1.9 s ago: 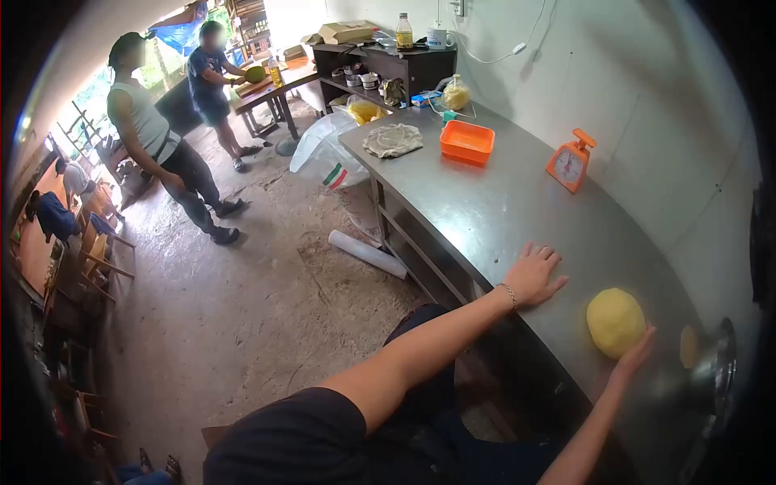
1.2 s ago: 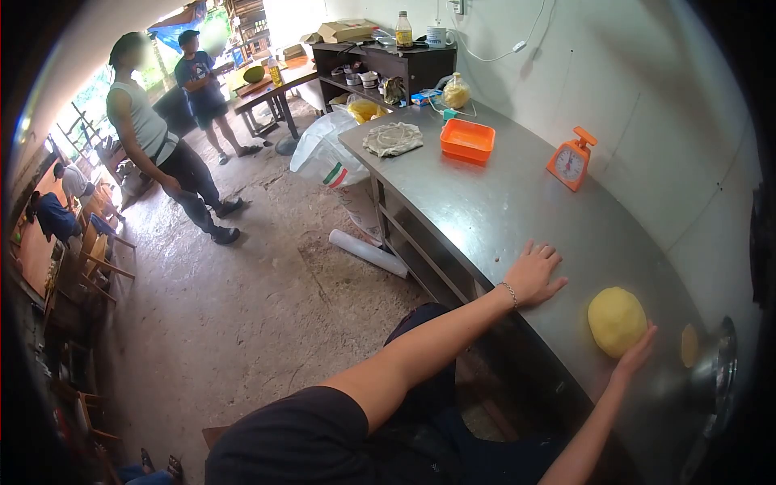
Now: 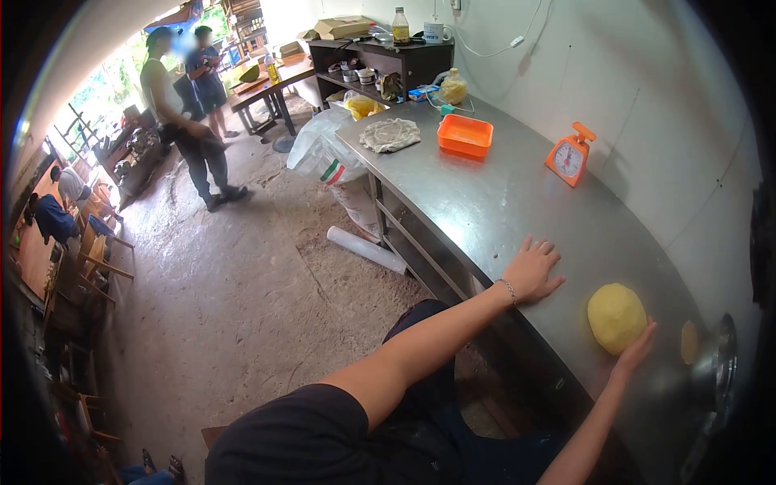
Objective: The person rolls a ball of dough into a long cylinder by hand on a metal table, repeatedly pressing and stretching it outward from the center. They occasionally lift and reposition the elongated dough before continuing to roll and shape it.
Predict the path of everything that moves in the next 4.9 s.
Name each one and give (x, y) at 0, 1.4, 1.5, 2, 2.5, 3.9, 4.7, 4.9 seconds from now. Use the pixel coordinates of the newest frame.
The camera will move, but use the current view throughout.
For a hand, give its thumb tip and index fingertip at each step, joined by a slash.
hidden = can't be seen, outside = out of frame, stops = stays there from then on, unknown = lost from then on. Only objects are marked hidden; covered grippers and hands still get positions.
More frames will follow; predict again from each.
large piece of yellow dough: (616, 318) (616, 318) (616, 318) (616, 318) (616, 318) (613, 332) (617, 307) (625, 303)
left hand: (561, 280)/(555, 258) (561, 285)/(554, 260) (563, 285)/(554, 261) (566, 286)/(559, 259) (566, 284)/(560, 258) (625, 301)/(631, 302) (636, 340)/(646, 298) (653, 301)/(642, 288)
right hand: (656, 324)/(649, 316) (652, 325)/(648, 316) (653, 326)/(653, 316) (653, 322)/(645, 317) (651, 306)/(640, 299) (650, 314)/(633, 300) (629, 311)/(645, 302) (648, 278)/(641, 288)

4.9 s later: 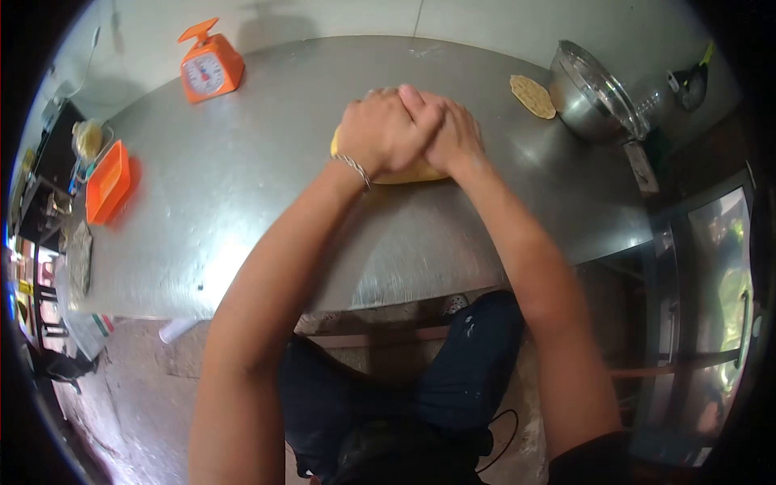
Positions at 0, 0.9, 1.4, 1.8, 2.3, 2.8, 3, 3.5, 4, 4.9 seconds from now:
large piece of yellow dough: (398, 148) (390, 159) (433, 239) (414, 226) (410, 246) (410, 254) (413, 286) (365, 189) (369, 215) (346, 124)
left hand: (438, 111)/(408, 105) (428, 134)/(405, 109) (430, 262)/(399, 151) (443, 251)/(409, 182) (268, 188)/(280, 159) (349, 221)/(374, 195) (348, 263)/(383, 215) (266, 126)/(310, 99) (412, 291)/(377, 214) (368, 57)/(346, 55)
right hand: (400, 92)/(408, 104) (407, 118)/(414, 106) (475, 268)/(495, 198) (406, 238)/(429, 195) (536, 205)/(525, 178) (481, 217)/(451, 201) (495, 255)/(460, 229) (443, 119)/(442, 90) (383, 280)/(400, 216) (316, 59)/(352, 44)

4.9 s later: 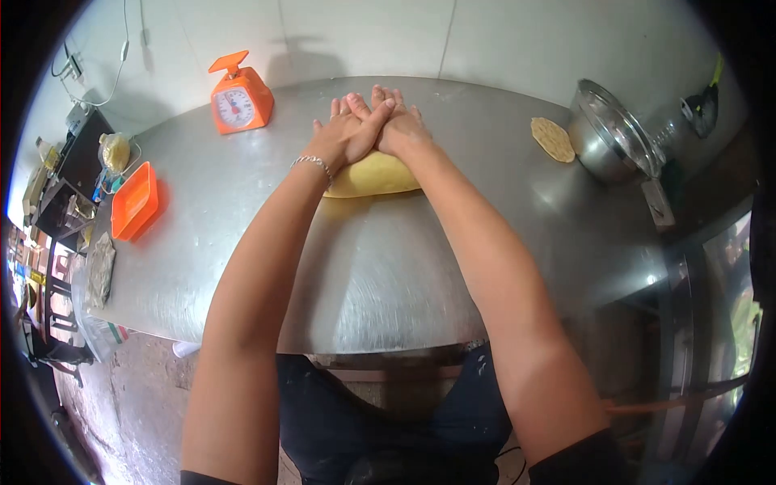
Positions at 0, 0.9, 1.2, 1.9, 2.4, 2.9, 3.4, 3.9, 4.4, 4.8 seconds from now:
large piece of yellow dough: (373, 170) (370, 215) (357, 249) (368, 179) (372, 166) (361, 209) (378, 206) (371, 245) (376, 288) (376, 201)
left hand: (396, 106)/(374, 100) (420, 243)/(371, 177) (430, 323)/(376, 225) (393, 132)/(370, 153) (393, 118)/(367, 132) (428, 244)/(371, 173) (391, 160)/(370, 178) (420, 275)/(374, 220) (442, 360)/(396, 275) (404, 167)/(362, 133)
right hand: (345, 104)/(379, 87) (371, 211)/(386, 167) (375, 286)/(395, 213) (361, 120)/(380, 140) (358, 112)/(380, 135) (379, 201)/(391, 165) (362, 148)/(377, 156) (376, 242)/(394, 201) (384, 348)/(405, 271) (362, 183)/(370, 138)

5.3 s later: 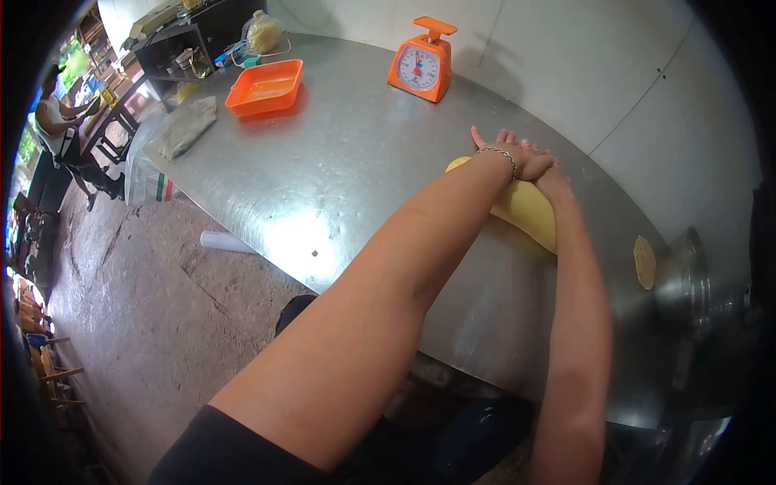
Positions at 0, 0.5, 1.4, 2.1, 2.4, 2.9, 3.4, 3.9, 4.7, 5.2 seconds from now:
large piece of yellow dough: (515, 201) (510, 233) (498, 349) (493, 337) (489, 330) (478, 329) (478, 317) (476, 344) (510, 252) (513, 219)
left hand: (551, 163)/(528, 150) (555, 204)/(520, 188) (480, 431)/(498, 351) (514, 374)/(509, 309) (508, 361)/(508, 306) (503, 375)/(503, 310) (495, 352)/(488, 293) (486, 441)/(503, 349) (563, 261)/(539, 208) (562, 190)/(535, 173)
right hand: (515, 147)/(533, 144) (521, 183)/(527, 196) (443, 410)/(511, 344) (499, 343)/(517, 313) (504, 334)/(518, 308) (507, 348)/(541, 310) unknown

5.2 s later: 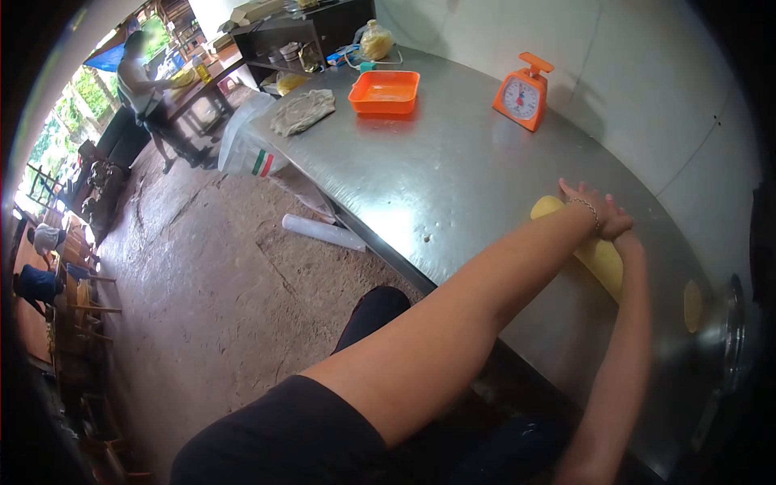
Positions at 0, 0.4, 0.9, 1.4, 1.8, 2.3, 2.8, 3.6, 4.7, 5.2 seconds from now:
large piece of yellow dough: (587, 245) (591, 253) (583, 270) (580, 289) (580, 314) (585, 310) (587, 255) (586, 264) (583, 348) (590, 298)
left hand: (630, 221)/(610, 205) (634, 230)/(618, 211) (625, 261)/(603, 235) (613, 300)/(592, 256) (576, 372)/(599, 292) (567, 332)/(589, 267) (611, 225)/(592, 218) (607, 244)/(586, 219) (533, 431)/(579, 348) (599, 336)/(618, 265)
right hand: (590, 197)/(596, 184) (592, 202)/(597, 195) (600, 226)/(601, 232) (597, 259)/(600, 261) (569, 320)/(606, 298) (570, 321)/(615, 293) (610, 226)/(608, 232) (612, 240)/(613, 250) (530, 404)/(591, 351) (579, 283)/(618, 252)

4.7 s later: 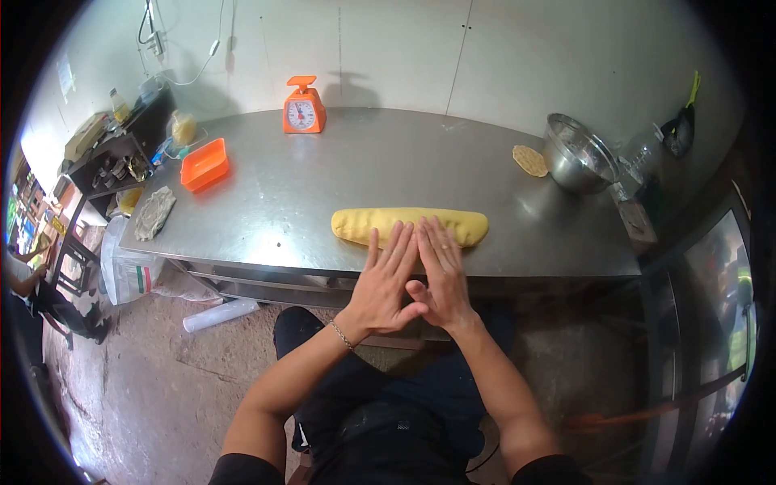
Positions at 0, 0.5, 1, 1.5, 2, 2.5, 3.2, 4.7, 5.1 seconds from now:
large piece of yellow dough: (410, 227) (409, 204) (405, 184) (406, 177) (406, 189) (408, 203) (411, 200) (408, 164) (407, 175)
left hand: (431, 300)/(412, 231) (434, 220)/(414, 171) (428, 157)/(411, 150) (427, 142)/(411, 137) (430, 170)/(408, 177) (434, 224)/(411, 181) (440, 247)/(415, 194) (434, 147)/(412, 153) (442, 185)/(407, 172)
right hand: (404, 282)/(422, 226) (393, 201)/(411, 164) (391, 153)/(407, 134) (388, 142)/(398, 140) (396, 158)/(408, 171) (397, 202)/(414, 180) (400, 227)/(421, 189) (407, 142)/(415, 147) (411, 166)/(421, 164)

